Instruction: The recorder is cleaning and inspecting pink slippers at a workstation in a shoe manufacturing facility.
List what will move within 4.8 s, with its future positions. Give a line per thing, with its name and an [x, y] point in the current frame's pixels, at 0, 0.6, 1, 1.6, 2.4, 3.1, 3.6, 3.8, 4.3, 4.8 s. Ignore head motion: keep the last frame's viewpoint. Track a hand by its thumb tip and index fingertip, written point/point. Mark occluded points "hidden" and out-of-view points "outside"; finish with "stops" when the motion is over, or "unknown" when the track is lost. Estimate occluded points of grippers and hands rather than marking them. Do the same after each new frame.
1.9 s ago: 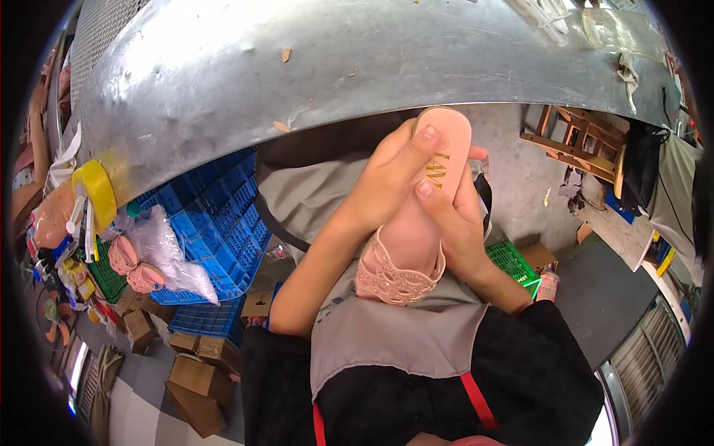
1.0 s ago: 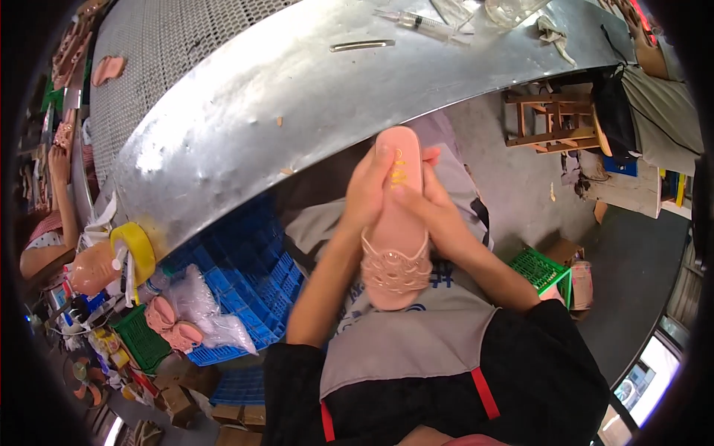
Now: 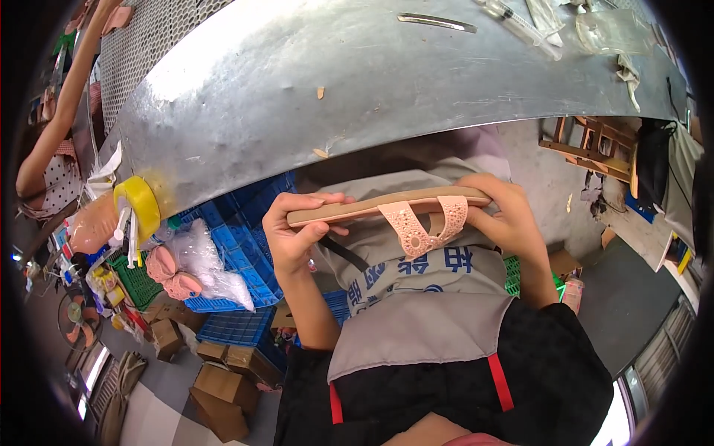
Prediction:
pink slipper: [393, 212] [395, 208] outside outside outside outside hidden hidden hidden hidden
pink slipper: hidden hidden hidden hidden hidden [476, 222] [448, 208] [447, 208] [449, 206] [413, 225]
left hand: [323, 225]/[316, 201] [294, 194]/[308, 172] [263, 148]/[283, 120] [323, 114]/[297, 90] [332, 104]/[316, 74] [384, 166]/[413, 111] [419, 169]/[420, 139] [414, 169]/[423, 138] [397, 266]/[400, 220] [362, 258]/[385, 249]
right hand: [458, 214]/[457, 185] [473, 187]/[453, 178] outside outside unknown

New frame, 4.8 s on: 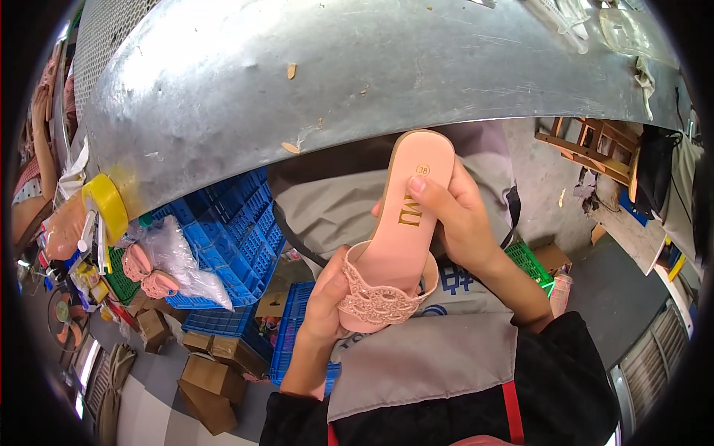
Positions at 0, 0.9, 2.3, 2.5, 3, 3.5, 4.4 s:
pink slipper: [399, 234] [389, 254] [402, 230] [410, 232] [422, 246] [460, 213] [462, 207]
left hand: [340, 270]/[367, 255] [324, 276]/[345, 279] [341, 268]/[326, 233] [361, 266]/[349, 228] [365, 276]/[347, 235] [459, 254]/[442, 173] [466, 177]/[466, 171]
right hand: [413, 176]/[399, 150] [410, 181]/[394, 178] [497, 183]/[455, 166] [520, 192]/[478, 167] [518, 201]/[503, 161] [412, 286]/[400, 242] [489, 184]/[514, 134]

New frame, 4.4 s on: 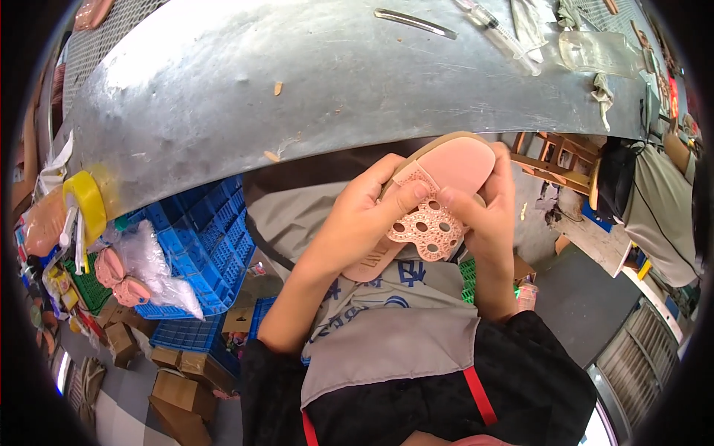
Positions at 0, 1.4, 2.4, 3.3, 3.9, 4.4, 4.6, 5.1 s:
pink slipper: [422, 210] [434, 205] [429, 234] [394, 243] [387, 241] [387, 248] [386, 248] [393, 246]
left hand: [425, 184]/[426, 180] [433, 170]/[435, 155] [428, 237]/[419, 199] [389, 249]/[380, 222] [396, 246]/[389, 224] [394, 249]/[389, 239] [394, 251]/[387, 240] [405, 244]/[394, 234]
right hand: [445, 190]/[469, 147] [468, 163]/[484, 159] [469, 220]/[475, 187] [410, 229]/[411, 210] [409, 232]/[408, 214] [411, 248]/[410, 228] [411, 246]/[410, 224] [423, 238]/[419, 218]

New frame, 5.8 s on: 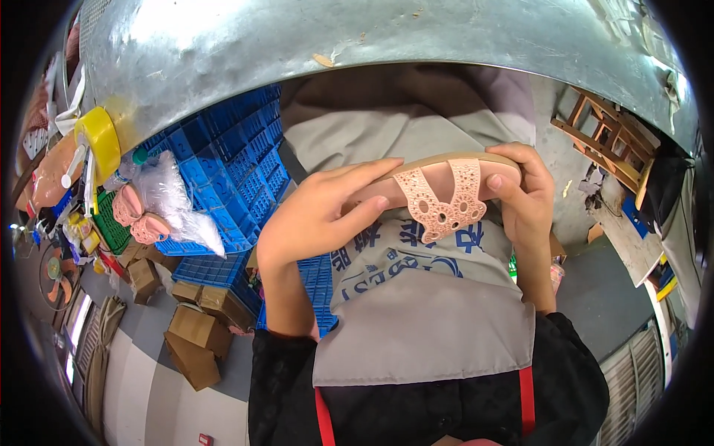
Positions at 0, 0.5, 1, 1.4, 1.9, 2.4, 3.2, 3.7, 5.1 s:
left hand: [383, 203]/[393, 161] [372, 198]/[384, 174] [371, 199]/[382, 177] [379, 202]/[381, 178] [389, 183]/[395, 163] [392, 185]/[392, 167] [377, 195]/[377, 178] [286, 105]/[275, 55] [323, 56]/[320, 20]
right hand: [489, 180]/[488, 150] [506, 174]/[505, 145] [504, 171]/[502, 142] [507, 172]/[503, 144] [505, 174]/[504, 143] [504, 175]/[506, 144] [473, 181]/[476, 155] unknown

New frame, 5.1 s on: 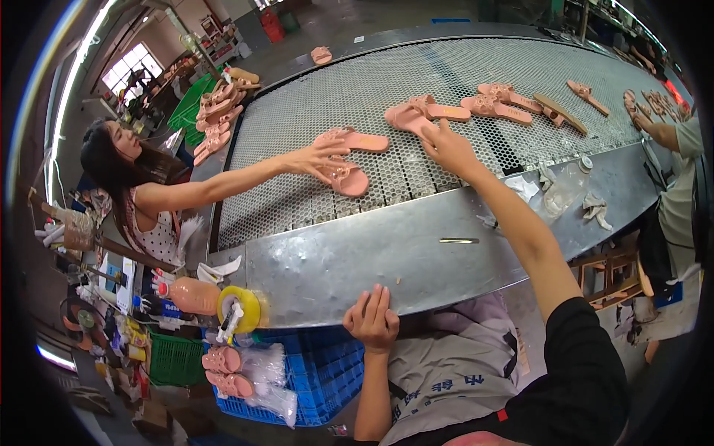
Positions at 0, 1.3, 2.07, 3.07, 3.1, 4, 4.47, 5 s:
pink slipper: [414, 122] [389, 289] [419, 301] [436, 309] [439, 307] [434, 314] [420, 333] [418, 346]
left hand: [387, 309]/[386, 292] [359, 289]/[344, 237] [416, 298]/[373, 260] [432, 305]/[399, 263] [430, 302]/[403, 263] [414, 294]/[408, 271] [397, 303]/[397, 297] [397, 307]/[393, 312]
right hand: [426, 143]/[427, 133] [444, 349]/[440, 329] [454, 366]/[465, 346] [456, 369]/[467, 332] [457, 370]/[466, 333] [442, 368]/[451, 340] [446, 374]/[447, 355] [447, 378]/[445, 362]

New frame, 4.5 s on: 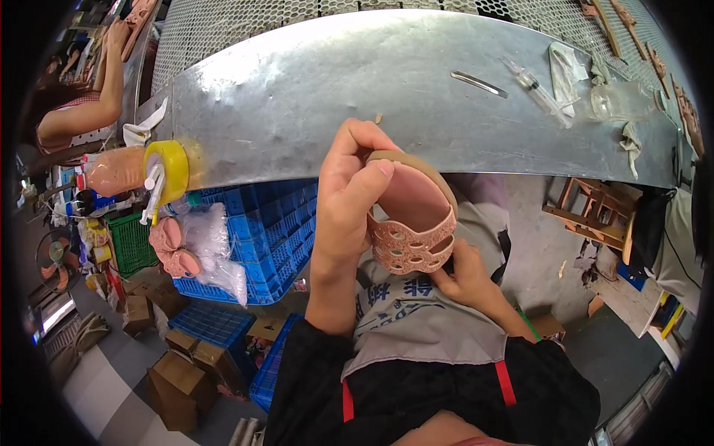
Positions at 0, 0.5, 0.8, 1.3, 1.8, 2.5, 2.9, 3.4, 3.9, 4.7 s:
pink slipper: [412, 214] [404, 230] [406, 219] [407, 95] [380, 113] [380, 113] [380, 113] [380, 113] [380, 113] [373, 112]
white cloth: [566, 75] [566, 75] [566, 75] [566, 75] [567, 60] [494, 211] [494, 222] [490, 229] [501, 194] [501, 163]
left hand: [386, 164]/[387, 151] [386, 172]/[376, 176] [358, 163]/[383, 158] [441, 123]/[440, 47] [459, 169]/[482, 152] [500, 221]/[505, 205] [488, 179]/[478, 156] [489, 172]/[478, 135] [495, 178]/[500, 170] [424, 91]/[400, 41]
right hand: [427, 265]/[433, 240] [427, 269]/[429, 248] [428, 265]/[431, 240] [366, 230]/[363, 175] [553, 59]/[561, 57] [521, 225]/[522, 194] [525, 221]/[494, 210] [513, 238]/[470, 198] [496, 201]/[497, 179] [503, 150]/[493, 136]

